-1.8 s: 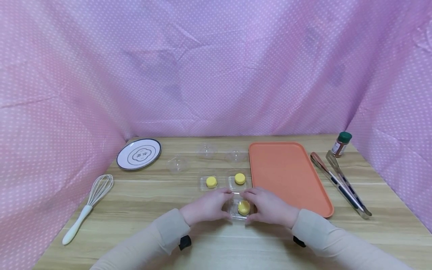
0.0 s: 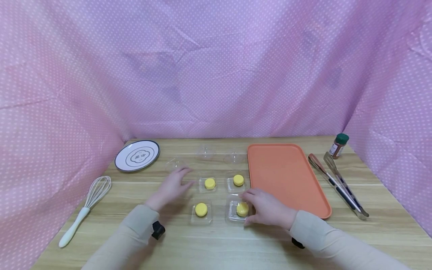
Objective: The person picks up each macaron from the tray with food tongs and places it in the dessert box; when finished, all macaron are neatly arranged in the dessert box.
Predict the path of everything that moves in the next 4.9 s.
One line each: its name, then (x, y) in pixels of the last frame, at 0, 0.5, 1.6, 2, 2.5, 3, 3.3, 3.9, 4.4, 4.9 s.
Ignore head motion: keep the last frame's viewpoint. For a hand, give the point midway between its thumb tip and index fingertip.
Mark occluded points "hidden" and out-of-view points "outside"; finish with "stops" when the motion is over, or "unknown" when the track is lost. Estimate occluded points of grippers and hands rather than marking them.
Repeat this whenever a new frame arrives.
clear domed plastic lid: (175, 166) (175, 166) (175, 165) (176, 165) (177, 166) (181, 171) (183, 174) (179, 179) (172, 179) (171, 179)
left hand: (191, 177) (185, 173) (182, 172) (181, 171) (181, 171) (184, 174) (186, 179) (181, 178) (171, 176) (170, 175)

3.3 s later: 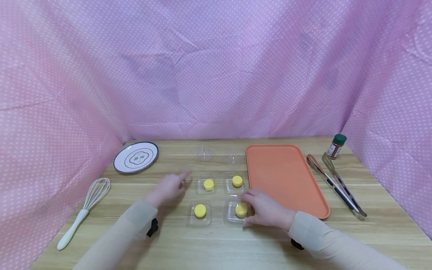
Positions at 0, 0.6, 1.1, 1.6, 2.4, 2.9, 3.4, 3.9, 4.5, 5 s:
clear domed plastic lid: (182, 175) (178, 180) (171, 180) (169, 181) (186, 183) (198, 183) (208, 182) (214, 182) (218, 186) (217, 188)
left hand: (185, 180) (180, 179) (170, 177) (169, 176) (182, 180) (189, 179) (202, 177) (207, 177) (209, 178) (211, 185)
right hand: (239, 214) (239, 214) (239, 214) (238, 214) (238, 213) (237, 212) (231, 196) (225, 190) (221, 191) (220, 194)

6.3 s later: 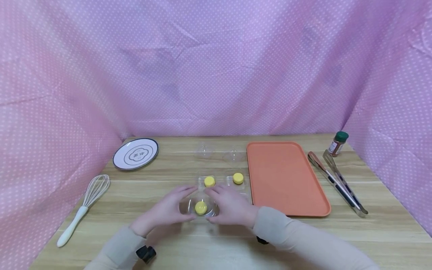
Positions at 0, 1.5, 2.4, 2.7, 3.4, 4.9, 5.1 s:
left hand: (194, 203) (193, 210) (193, 210) (193, 210) (193, 212) (195, 159) (196, 156)

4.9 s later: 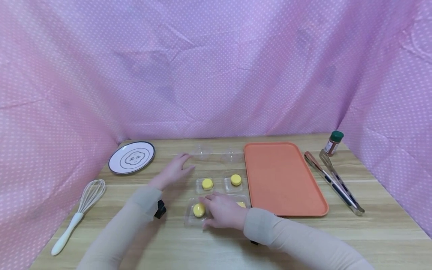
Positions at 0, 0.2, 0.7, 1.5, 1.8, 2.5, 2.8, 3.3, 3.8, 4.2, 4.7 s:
clear domed plastic lid: (202, 152) (202, 152) (202, 152) (199, 156) (197, 157) (185, 163) (183, 164) (178, 163) (173, 161) (175, 161) (189, 162)
left hand: (192, 161) (193, 159) (198, 156) (200, 164) (199, 164) (184, 173) (183, 171) (179, 164) (172, 157) (172, 159) (180, 160)
right hand: (198, 215) (198, 215) (198, 216) (198, 214) (198, 215) (198, 214) (198, 215) (199, 210) (207, 192) (213, 184) (214, 180)

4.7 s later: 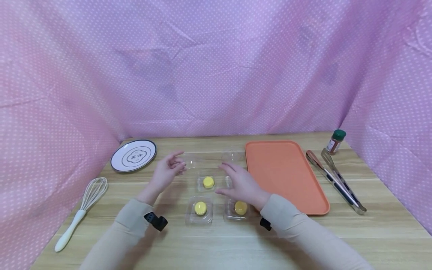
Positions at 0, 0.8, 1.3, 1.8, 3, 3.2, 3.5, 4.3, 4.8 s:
clear domed plastic lid: (190, 161) (208, 164) (213, 165) (213, 168) (207, 175) (207, 177) (206, 179) stops
left hand: (181, 159) (198, 162) (203, 162) (205, 169) (200, 178) (200, 179) stops

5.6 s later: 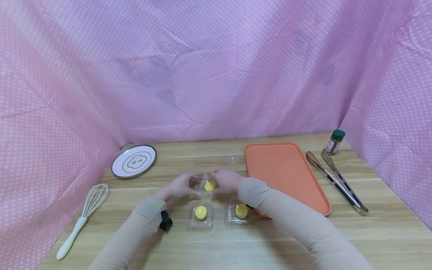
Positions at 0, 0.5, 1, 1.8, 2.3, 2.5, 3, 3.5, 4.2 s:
right hand: (207, 187) (207, 187) (206, 187) (217, 172) (231, 162) (233, 161) (234, 162) (234, 165) (232, 169)

